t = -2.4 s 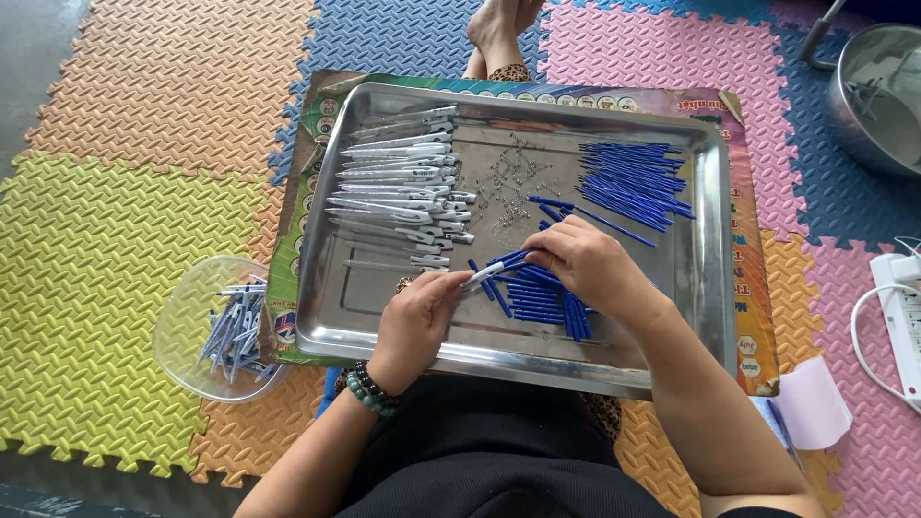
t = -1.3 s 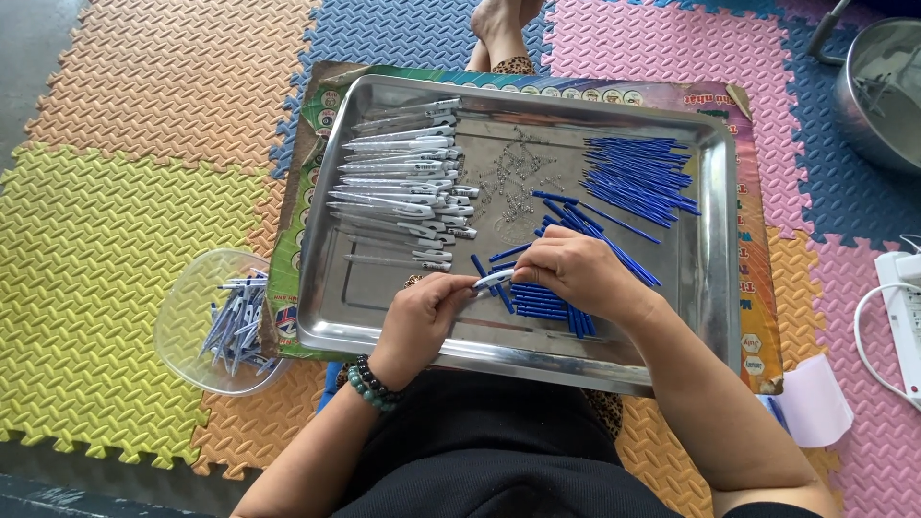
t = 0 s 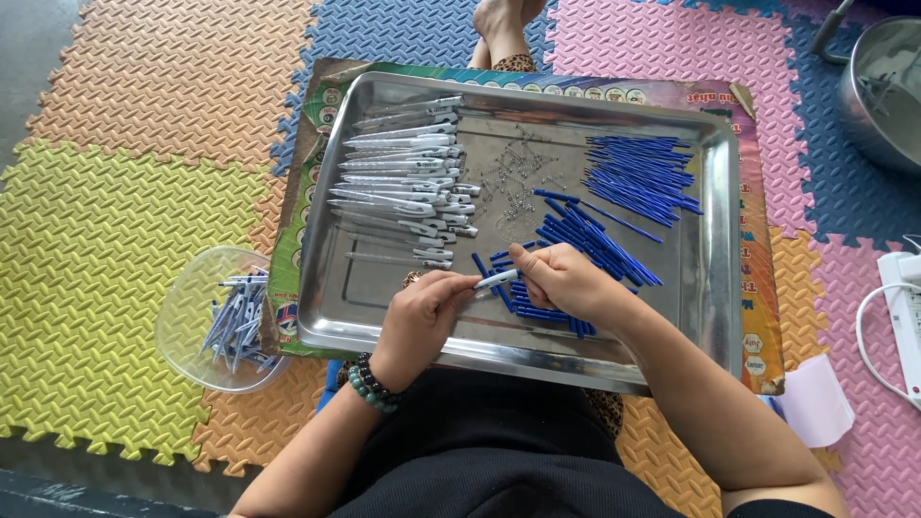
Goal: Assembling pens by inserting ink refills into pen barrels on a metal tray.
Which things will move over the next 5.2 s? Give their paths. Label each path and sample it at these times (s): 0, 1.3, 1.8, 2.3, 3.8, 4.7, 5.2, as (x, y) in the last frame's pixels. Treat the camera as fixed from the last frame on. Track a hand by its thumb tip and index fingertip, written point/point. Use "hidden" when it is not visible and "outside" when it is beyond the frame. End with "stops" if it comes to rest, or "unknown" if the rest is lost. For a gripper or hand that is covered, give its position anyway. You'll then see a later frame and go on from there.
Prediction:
white pen barrel: (412, 250) (412, 250) (425, 251) (473, 262) (485, 238) (496, 252) (502, 256)
blue ink refill: (622, 222) (622, 222) (622, 222) (622, 222) (553, 216) hidden hidden
left hand: (470, 290)/(482, 280) (215, 259)/(206, 242) (414, 267)/(420, 254) (462, 278)/(466, 260) (475, 257)/(482, 232) (488, 274)/(497, 249) (496, 284)/(500, 255)
right hand: (513, 245)/(539, 303) (520, 219)/(515, 213) (527, 215)/(525, 211) (519, 242)/(515, 237) (581, 208)/(576, 208) (553, 230)/(551, 218) (554, 226)/(543, 219)

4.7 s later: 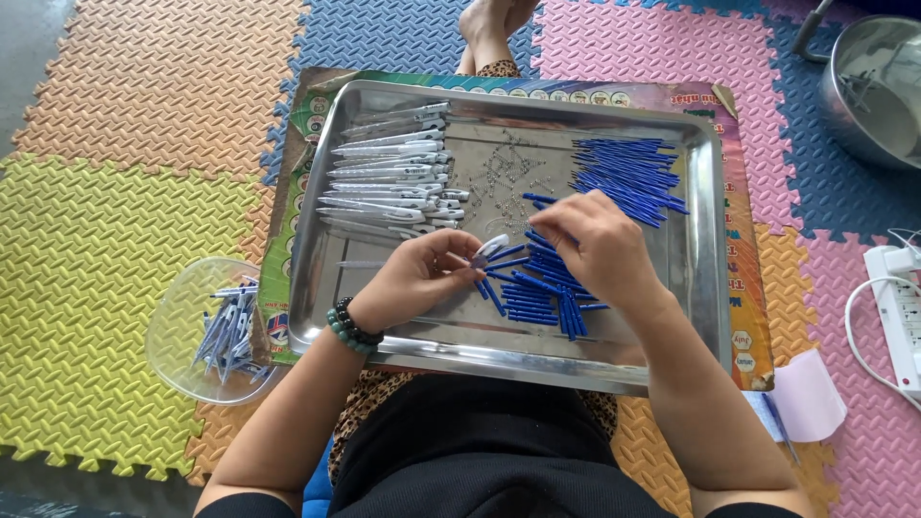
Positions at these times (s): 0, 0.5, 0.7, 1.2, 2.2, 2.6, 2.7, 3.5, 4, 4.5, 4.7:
white pen barrel: (482, 255) (489, 258) (489, 258) (492, 262) (493, 258) (493, 260) (493, 260) (495, 265) (427, 228) (178, 307) hidden
left hand: (476, 276)/(485, 252) (485, 286)/(488, 258) (484, 286)/(488, 258) (483, 290)/(490, 263) (480, 283)/(488, 259) (481, 287)/(486, 262) (481, 287)/(486, 263) (481, 290)/(490, 267) (410, 254)/(418, 222) (168, 327)/(167, 313) (194, 264)/(185, 252)
right hand: (539, 231)/(537, 220) (539, 228)/(528, 220) (533, 231)/(522, 226) (540, 224)/(543, 200) (529, 238)/(521, 236) (528, 234)/(521, 241) (528, 233)/(523, 246) (528, 223)/(530, 262) (530, 214)/(524, 222) (522, 223)/(525, 220) (526, 219)/(526, 212)

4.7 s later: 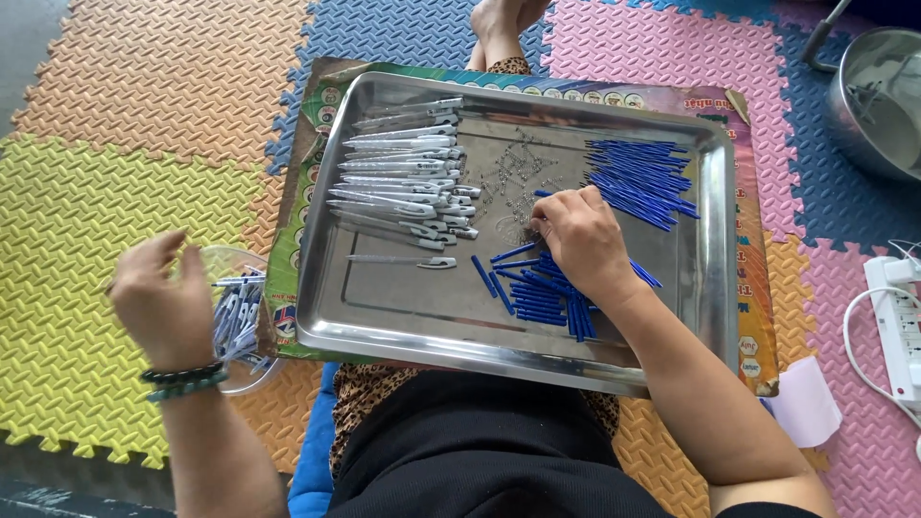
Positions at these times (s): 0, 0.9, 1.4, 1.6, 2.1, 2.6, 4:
white pen barrel: (403, 260) (482, 246) (494, 244) (496, 241) (486, 226) (487, 229) (478, 225)
blue ink refill: hidden hidden hidden hidden hidden (598, 201) (472, 236)
left hand: (198, 251)/(190, 238) (456, 261)/(473, 246) (468, 258)/(483, 246) (472, 255)/(490, 239) (467, 250)/(482, 233) (463, 252)/(479, 237) (460, 246)/(479, 228)
right hand: (539, 219)/(539, 212) (541, 220)/(535, 216) (541, 223)/(538, 220) (547, 221)/(539, 213) (630, 212)/(633, 211) (626, 209)/(630, 211) (523, 244)/(526, 240)

